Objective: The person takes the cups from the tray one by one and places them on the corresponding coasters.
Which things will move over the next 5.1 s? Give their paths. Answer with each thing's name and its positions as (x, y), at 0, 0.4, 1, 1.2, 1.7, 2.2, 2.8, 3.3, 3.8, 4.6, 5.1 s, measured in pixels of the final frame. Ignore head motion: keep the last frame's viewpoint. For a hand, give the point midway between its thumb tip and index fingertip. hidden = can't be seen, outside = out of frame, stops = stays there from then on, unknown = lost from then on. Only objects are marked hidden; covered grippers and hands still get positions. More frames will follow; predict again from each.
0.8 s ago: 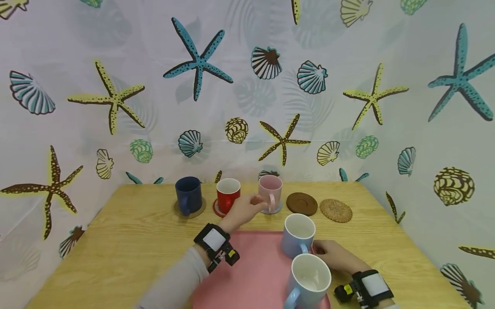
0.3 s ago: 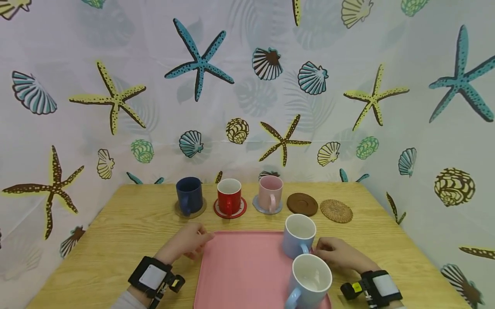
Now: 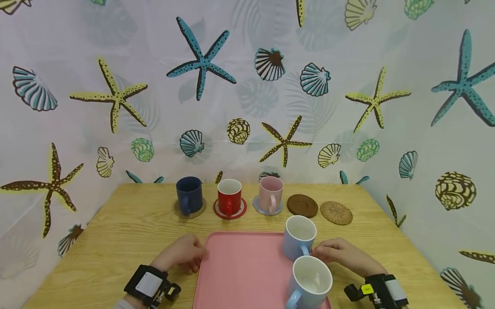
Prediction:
small light blue mug: (299, 238) (299, 238) (298, 236) (299, 233) (310, 203) (309, 193) (304, 194) stops
large light blue mug: (310, 283) (310, 283) (310, 283) (310, 283) (310, 283) (310, 283) (310, 283) (310, 283) (310, 283) (303, 274) (301, 271)
right hand: (313, 248) (304, 252) (305, 250) (306, 244) (314, 216) (309, 199) (305, 200) (313, 202) (329, 257) (310, 297) (296, 300)

